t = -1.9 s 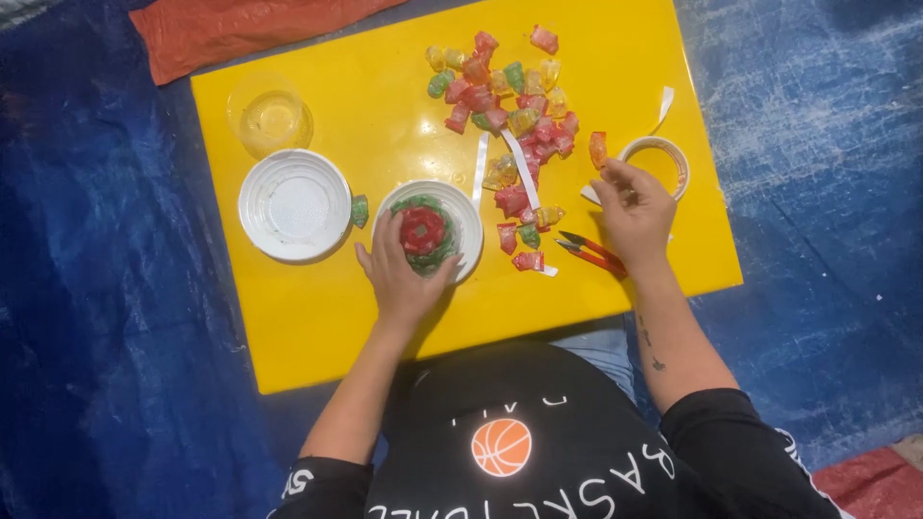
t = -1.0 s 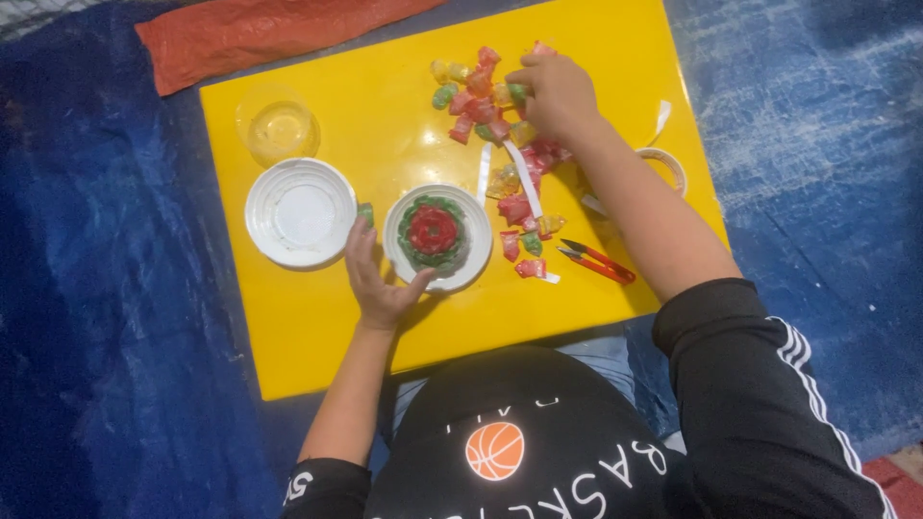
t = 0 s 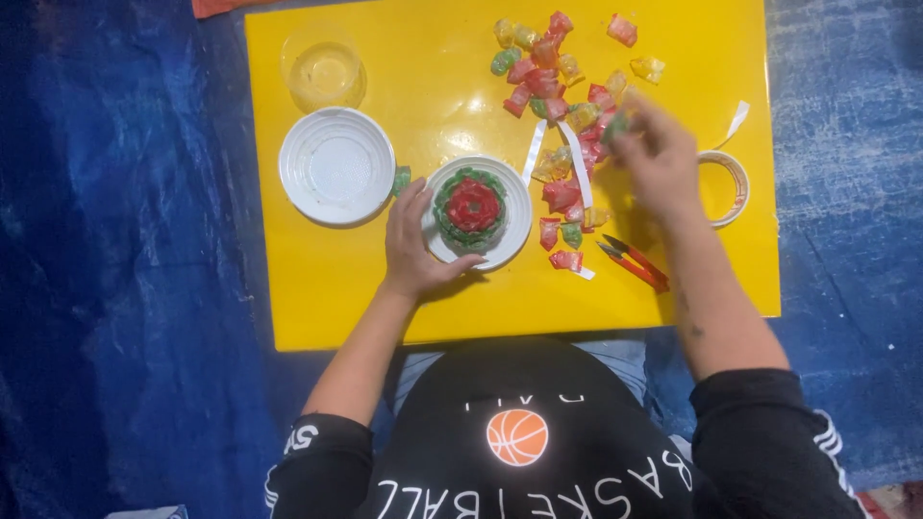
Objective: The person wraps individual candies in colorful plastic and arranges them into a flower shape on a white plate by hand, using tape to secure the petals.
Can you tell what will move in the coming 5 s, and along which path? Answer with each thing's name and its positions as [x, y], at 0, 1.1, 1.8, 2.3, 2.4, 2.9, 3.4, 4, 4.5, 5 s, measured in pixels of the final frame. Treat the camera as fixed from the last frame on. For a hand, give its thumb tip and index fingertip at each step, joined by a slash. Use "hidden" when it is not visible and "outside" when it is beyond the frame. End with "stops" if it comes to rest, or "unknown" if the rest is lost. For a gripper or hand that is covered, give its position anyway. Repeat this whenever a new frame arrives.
red and green candy flower on a white plate: [472, 209] [454, 214] [453, 208] [453, 208] [453, 208] [456, 202] [469, 188] [474, 196] [462, 199] [462, 199]
green wrapped candy: [617, 127] [475, 243] [475, 241] [474, 239] [474, 238] [475, 235] [485, 220] hidden hidden hidden
green wrapped candy: [539, 107] [539, 107] [539, 107] [539, 107] [539, 107] [539, 107] [539, 107] [539, 107] [534, 99] [597, 147]
left hand: [482, 256]/[435, 191] [474, 255]/[456, 181] [473, 254]/[456, 183] [473, 253]/[455, 185] [474, 253]/[456, 186] [474, 248]/[456, 181] [481, 238]/[459, 163] [474, 257]/[431, 169] [466, 241]/[438, 183] [454, 220]/[439, 192]
right hand: [616, 131]/[622, 97] [490, 242]/[483, 238] [487, 244]/[486, 240] [489, 240]/[486, 237] [488, 238]/[486, 235] [483, 234]/[486, 233] [495, 227]/[490, 226] [559, 115]/[558, 110] [541, 106]/[541, 97] [597, 159]/[612, 128]

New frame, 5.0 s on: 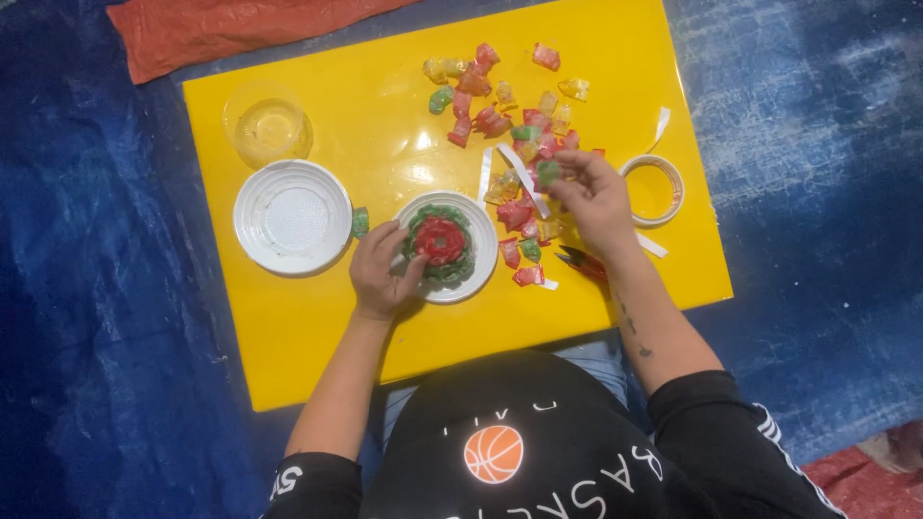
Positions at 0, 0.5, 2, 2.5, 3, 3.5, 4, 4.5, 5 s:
green wrapped candy: [440, 99] [440, 99] [482, 265] [484, 278] stops
left hand: [425, 257]/[407, 232] [409, 253]/[403, 233] [468, 275]/[471, 257] [469, 283]/[475, 269] [475, 288]/[484, 278] [474, 286]/[480, 276] [488, 288]/[489, 280] [484, 288]/[475, 268] [494, 290]/[483, 272]
right hand: [550, 183]/[559, 153] [529, 164]/[523, 157] [492, 266]/[478, 246] [488, 281]/[475, 270] [498, 290]/[478, 281] [494, 291]/[485, 279] [495, 266]/[487, 272] [500, 259]/[493, 268] [494, 267]/[491, 278]

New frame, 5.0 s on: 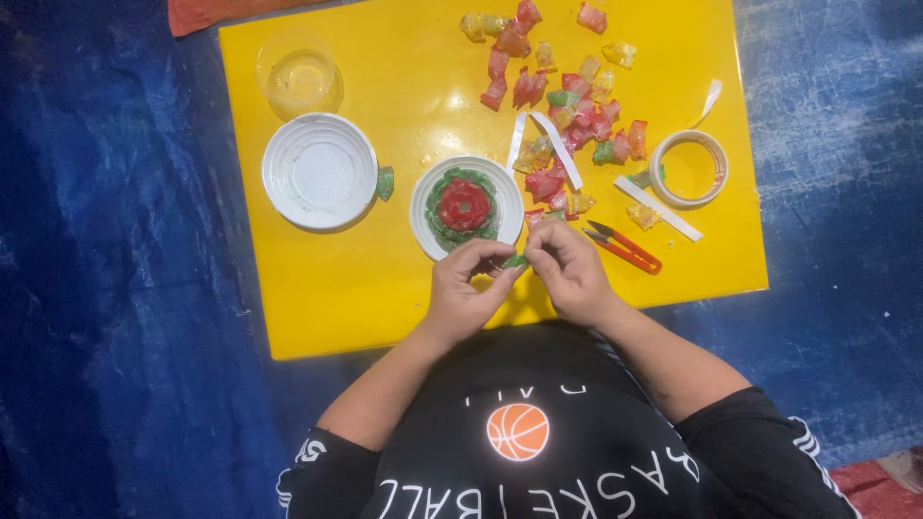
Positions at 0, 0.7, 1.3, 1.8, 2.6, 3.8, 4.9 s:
red and green candy flower on a white plate: [463, 206] [463, 206] [463, 206] [454, 215] [455, 215] [469, 214] [476, 219]
green wrapped candy: [515, 261] [525, 302] [521, 247] [484, 236] [481, 241] hidden hidden
white tape backing strip: [659, 209] [659, 209] [659, 209] [659, 209] [659, 209] [659, 209] [639, 197]
left hand: [524, 271]/[515, 251] [519, 300]/[514, 279] [489, 268]/[454, 235] [478, 254]/[457, 191] [475, 257]/[461, 192] [491, 261]/[465, 181] [499, 281]/[440, 195]
right hand: [527, 246]/[522, 258] [533, 302]/[522, 287] [519, 258]/[524, 237] [496, 235]/[490, 233] [497, 243]/[489, 241] [534, 221]/[532, 218] [648, 226]/[644, 211]

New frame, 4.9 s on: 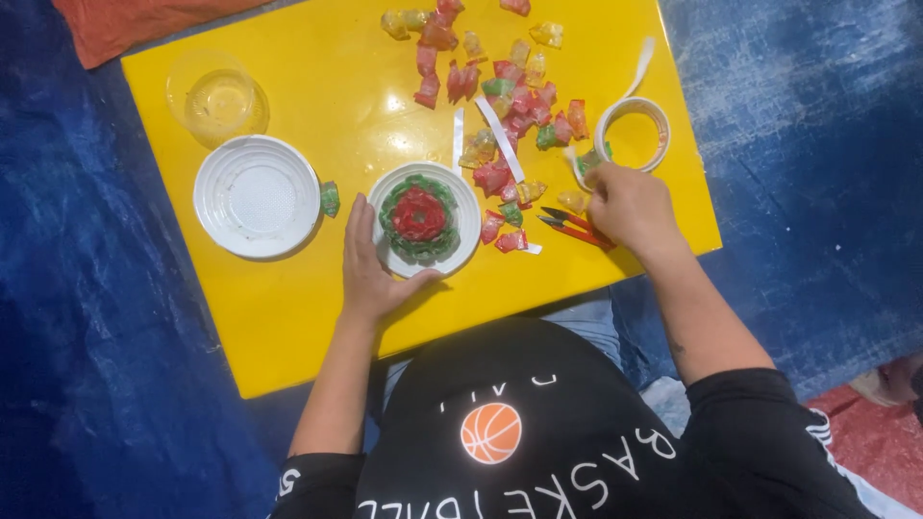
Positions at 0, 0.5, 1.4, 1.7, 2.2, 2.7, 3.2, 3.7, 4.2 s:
white tape backing strip: [459, 140] [459, 140] [459, 140] [459, 140] [459, 140] [392, 131] [403, 113] [384, 119] [384, 138]
white tape backing strip: [500, 138] [491, 114] [429, 115] [434, 134] [472, 149] [438, 152] [400, 155] [400, 155] hidden
white tape backing strip: [577, 170] [504, 143] hidden hidden hidden hidden hidden hidden hidden
right hand: [590, 199]/[584, 184] [500, 156]/[504, 137] [466, 128]/[458, 121] [474, 145]/[470, 137] [456, 110]/[453, 107] [408, 145]/[423, 148] [431, 124]/[429, 135] [395, 131]/[416, 150] [405, 135]/[422, 142]

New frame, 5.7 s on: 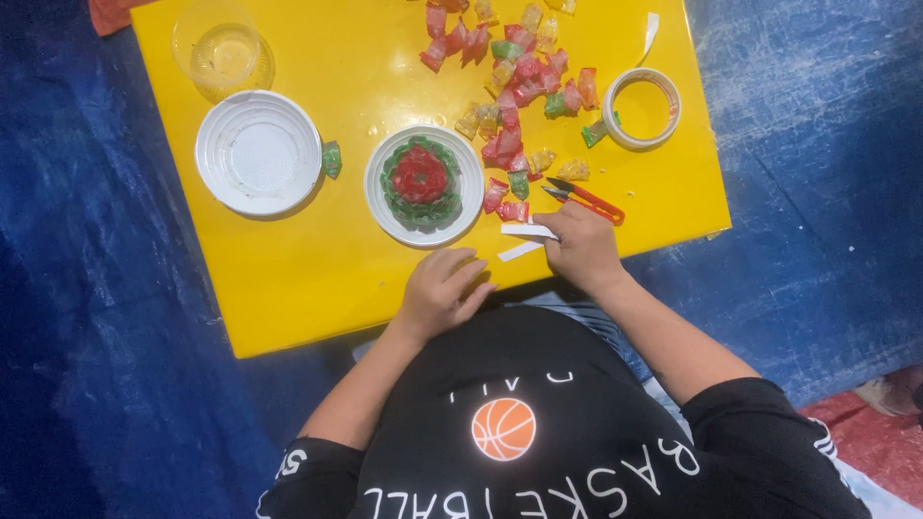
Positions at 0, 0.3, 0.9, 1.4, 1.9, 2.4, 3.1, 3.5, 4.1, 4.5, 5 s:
green wrapped candy: [506, 50] [506, 50] [506, 50] [506, 50] [506, 50] [506, 50] [506, 50] [506, 50] [506, 50] [506, 50] [508, 17]
white tape backing strip: [526, 231] [528, 233] [487, 302] hidden hidden hidden hidden hidden hidden hidden hidden
left hand: [492, 285]/[485, 265] [475, 297]/[473, 273] [471, 286]/[478, 261] [464, 283]/[473, 254] [454, 268]/[459, 241] [455, 270]/[459, 238] [463, 257]/[478, 233] [458, 261]/[476, 241] [456, 264]/[480, 247] [453, 265]/[477, 249] [464, 271]/[476, 264]
right hand: [547, 228]/[531, 221] [548, 226]/[541, 225] [474, 289]/[492, 294] [454, 262]/[445, 243] [475, 221]/[468, 211] [450, 237]/[449, 232] [461, 289]/[461, 292] [497, 283]/[487, 275] [505, 173]/[505, 148] [563, 115]/[563, 100] [502, 15]/[519, 44]

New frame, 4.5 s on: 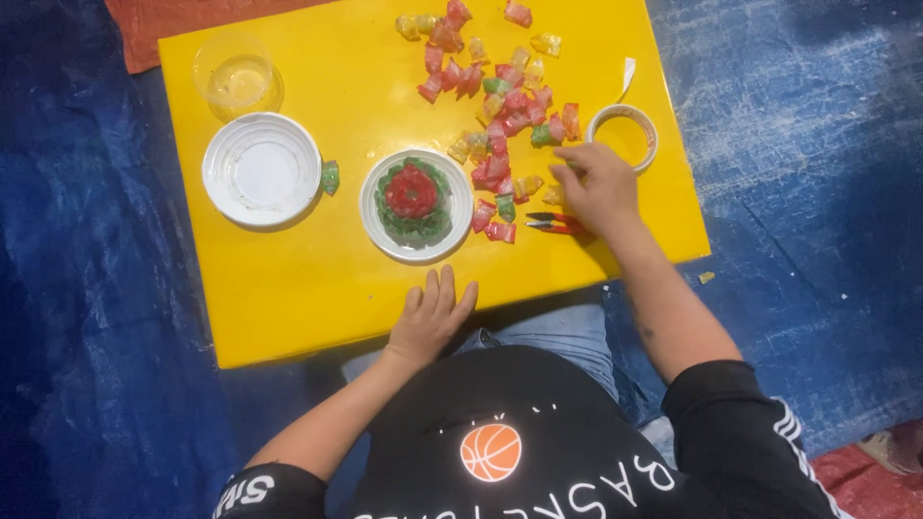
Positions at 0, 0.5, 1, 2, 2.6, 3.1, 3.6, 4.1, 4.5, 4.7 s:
red and green candy flower on a white plate: [412, 199] [412, 199] [412, 199] [412, 199] [412, 199] [413, 218] [408, 219] [411, 221] stops
green wrapped candy: [496, 87] [503, 92] [509, 101] [492, 124] [506, 172] [446, 233] [438, 234] [444, 235] stops
left hand: [453, 299]/[476, 284] [463, 306]/[474, 298] [472, 306]/[475, 296] [444, 305]/[459, 288] [448, 266]/[399, 232] [445, 246]/[386, 188] [439, 252]/[386, 190] [440, 251]/[389, 194] stops
right hand: [554, 165]/[554, 152] [500, 82]/[515, 105] [504, 96]/[526, 104] [495, 122]/[501, 119] [498, 182]/[495, 166] [452, 231]/[444, 229] [444, 235]/[433, 229] [452, 234]/[440, 231] stops

